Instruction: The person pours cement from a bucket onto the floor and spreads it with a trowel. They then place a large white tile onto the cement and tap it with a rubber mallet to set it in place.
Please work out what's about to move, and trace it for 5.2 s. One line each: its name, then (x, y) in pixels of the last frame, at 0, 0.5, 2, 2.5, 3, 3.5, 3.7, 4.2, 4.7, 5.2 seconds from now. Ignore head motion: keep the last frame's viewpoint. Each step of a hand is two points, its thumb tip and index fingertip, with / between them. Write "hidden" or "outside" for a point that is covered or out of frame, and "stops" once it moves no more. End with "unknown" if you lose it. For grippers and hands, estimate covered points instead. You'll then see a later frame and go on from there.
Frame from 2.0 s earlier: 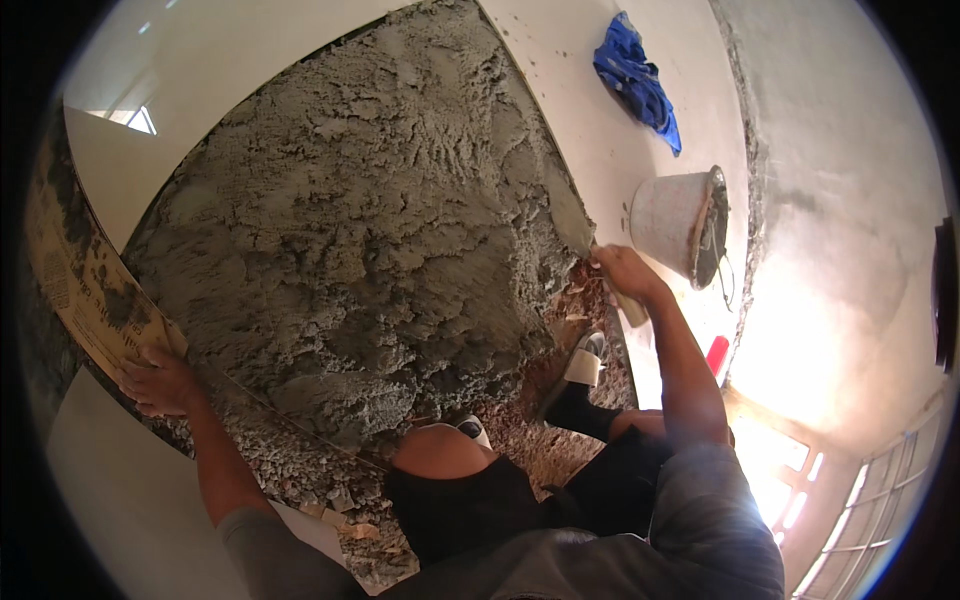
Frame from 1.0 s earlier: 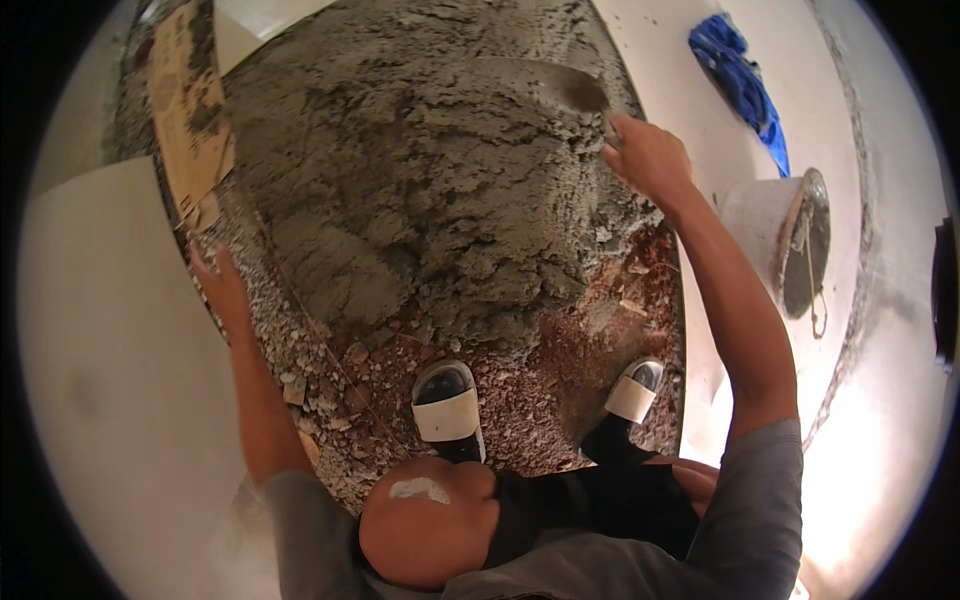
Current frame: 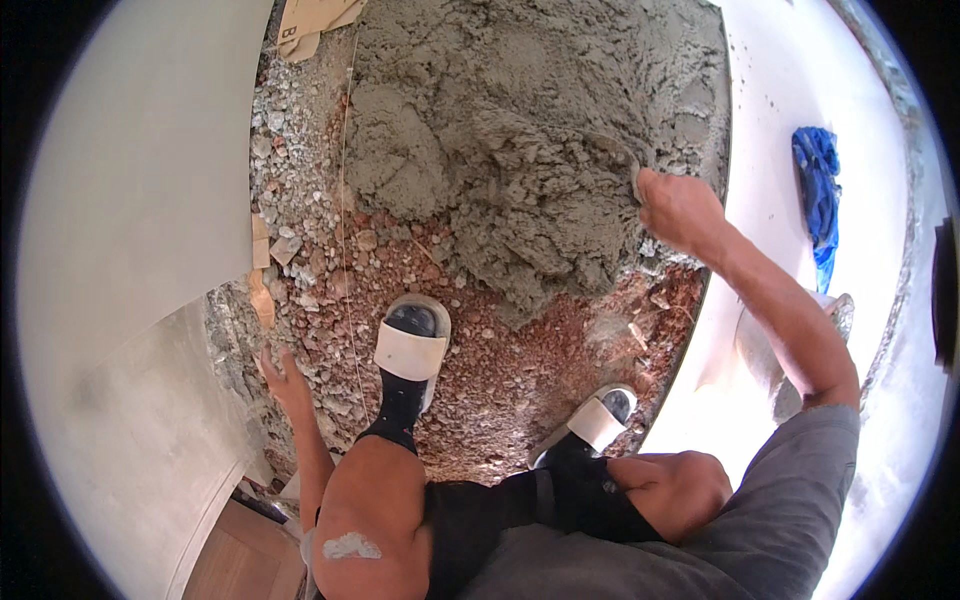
steel trowel with wooden handle: (615, 156) (601, 277) (571, 290) (436, 268) (552, 155) (410, 220) (421, 262) (417, 174) (405, 267) (420, 137)
left hand: (281, 350)/(265, 343) (295, 322)/(270, 313) (346, 317)/(335, 304) (366, 315)/(357, 300) (364, 315)/(361, 303) (360, 319)/(357, 304) stops
right hand: (657, 206)/(658, 195) (635, 322)/(637, 315) (559, 354)/(570, 348) (449, 321)/(471, 312) (551, 199)/(570, 208) (438, 271)/(466, 263) (455, 306)/(482, 298) (435, 208)/(455, 225) (436, 295)/(467, 286) (469, 160)/(491, 146)

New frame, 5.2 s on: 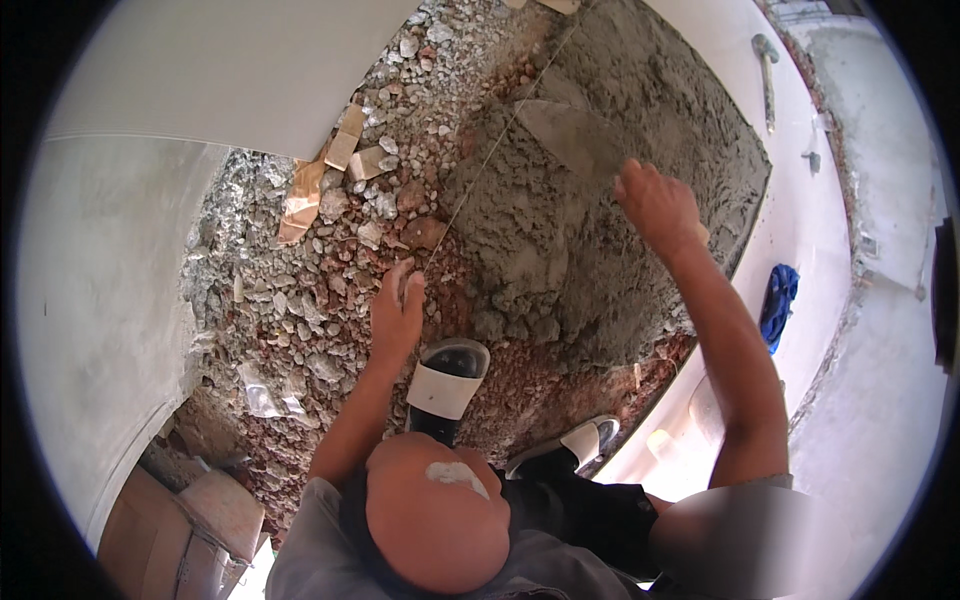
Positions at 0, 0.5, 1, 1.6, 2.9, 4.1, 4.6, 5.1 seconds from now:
steel trowel with wooden handle: (585, 147) (623, 87) (537, 253) (611, 164) (685, 208) (660, 355) (621, 292) (675, 224)
left hand: (419, 274)/(408, 261) (414, 283)/(405, 272) (411, 286)/(405, 273) (385, 280)/(375, 266) (392, 171)/(363, 141) (396, 172)/(365, 147) stops
right hand: (621, 191)/(638, 190) (653, 121)/(665, 125) (581, 281)/(598, 288) (633, 207)/(644, 215) (669, 252)/(661, 253) (661, 390)/(662, 392) (613, 313)/(592, 313) (660, 245)/(641, 253)

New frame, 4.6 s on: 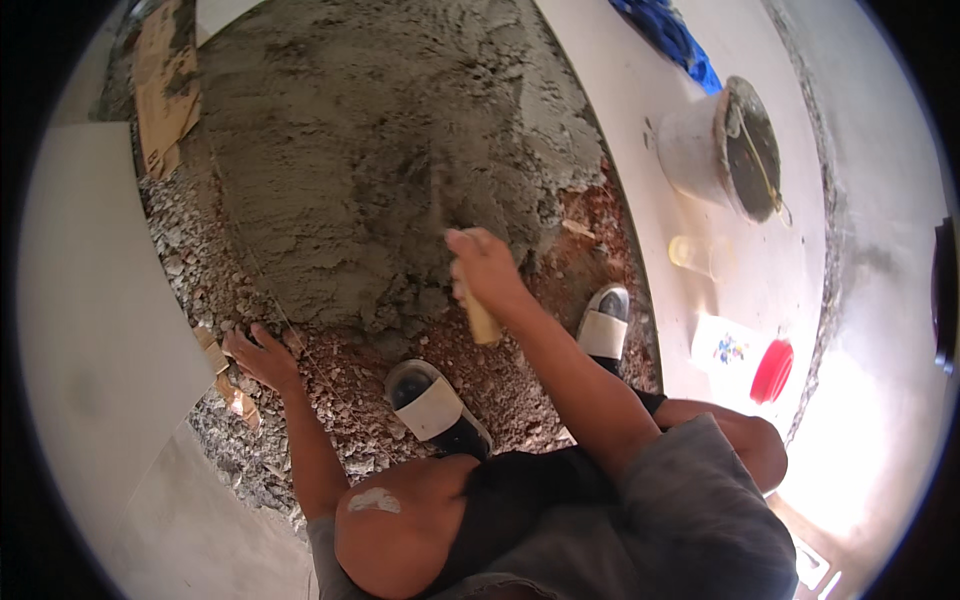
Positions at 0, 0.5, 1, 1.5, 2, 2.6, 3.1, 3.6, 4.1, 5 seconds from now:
steel trowel with wooden handle: (447, 207) (395, 117) (534, 213) (557, 220) (657, 215) (627, 294) (579, 207) (596, 179) (600, 197) (420, 115)
left hand: (254, 325)/(233, 328) (254, 324)/(235, 327) (253, 323)/(233, 327) (253, 324)/(229, 330) (252, 326)/(229, 330) (248, 324)/(223, 328) (249, 323)/(224, 328) (252, 322)/(230, 328) (256, 322)/(236, 328) (203, 246)/(182, 246)
right hand: (454, 234)/(453, 246) (403, 149)/(407, 170) (533, 250)/(526, 265) (579, 270)/(590, 274) (665, 268)/(676, 268) (667, 318)/(674, 311) (597, 252)/(607, 258) (618, 209)/(624, 222) (616, 223)/(612, 247) (451, 151)/(462, 157)

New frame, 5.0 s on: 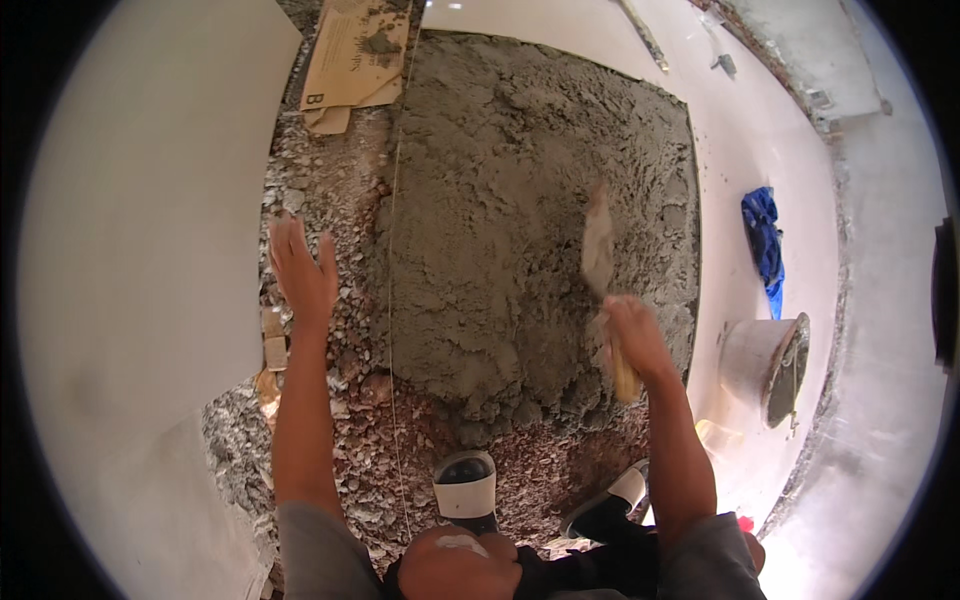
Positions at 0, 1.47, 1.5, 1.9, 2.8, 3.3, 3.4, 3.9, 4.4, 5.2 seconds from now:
steel trowel with wooden handle: (598, 258) (454, 71) (458, 73) (546, 80) (463, 52) (448, 50) (448, 47) (486, 53) (594, 78) (493, 75)
right hand: (612, 306)/(610, 310) (476, 90)/(499, 103) (482, 88)/(503, 100) (551, 95)/(555, 111) (493, 53)/(515, 69) (486, 44)/(503, 51) (481, 35)/(496, 42) (511, 47)/(534, 56) (617, 83)/(630, 93) (531, 107)/(535, 96)

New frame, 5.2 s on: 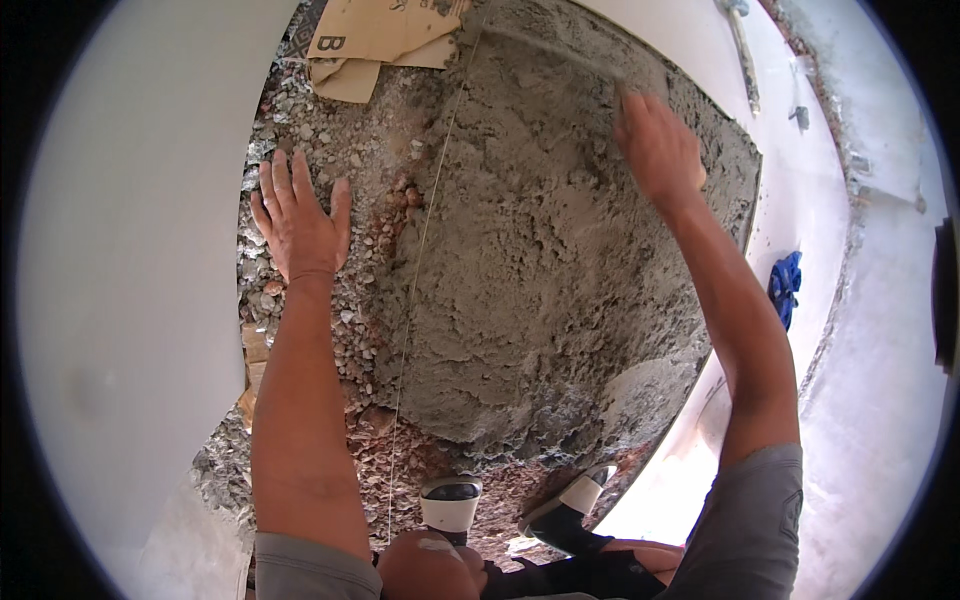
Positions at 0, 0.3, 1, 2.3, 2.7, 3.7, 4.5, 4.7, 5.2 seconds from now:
steel trowel with wooden handle: (585, 64) (595, 139) (726, 199) (747, 193) (710, 152) (644, 109) (755, 177) (763, 192) (743, 251)
right hand: (621, 124)/(629, 111) (621, 223)/(641, 226) (733, 235)/(738, 244) (752, 209)/(742, 215) (710, 176)/(698, 186) (673, 153)/(674, 173) (771, 204)/(772, 213) (774, 216)/(775, 224) (749, 283)/(741, 298)

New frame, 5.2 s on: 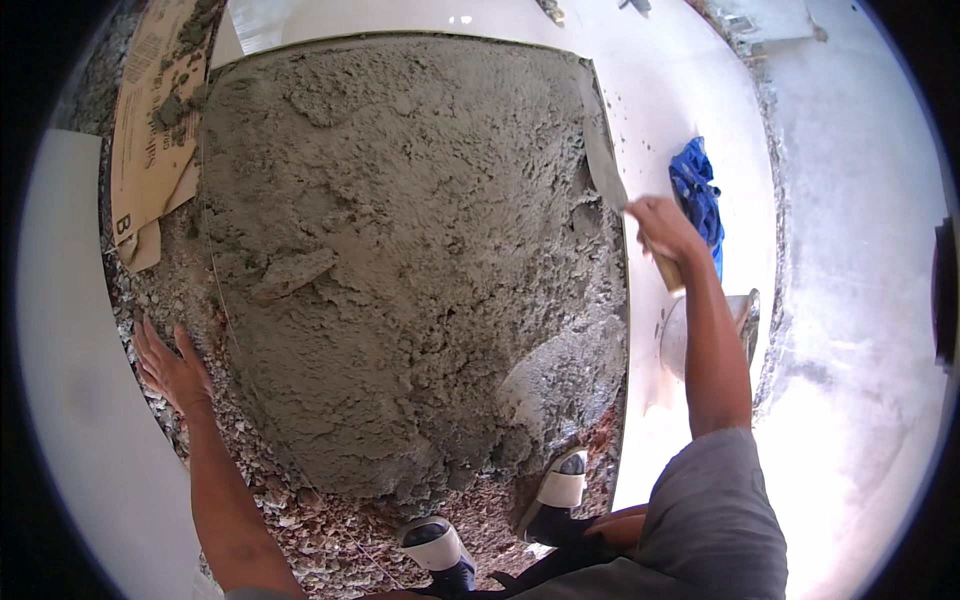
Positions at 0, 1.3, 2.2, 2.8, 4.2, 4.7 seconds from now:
steel trowel with wooden handle: (607, 172) (576, 131) (611, 249) (461, 203) (328, 244) (305, 159)
right hand: (629, 204)/(632, 223) (585, 167)/(581, 166) (631, 284)/(629, 290) (492, 254)/(495, 248) (380, 273)/(406, 252) (345, 196)/(379, 190)

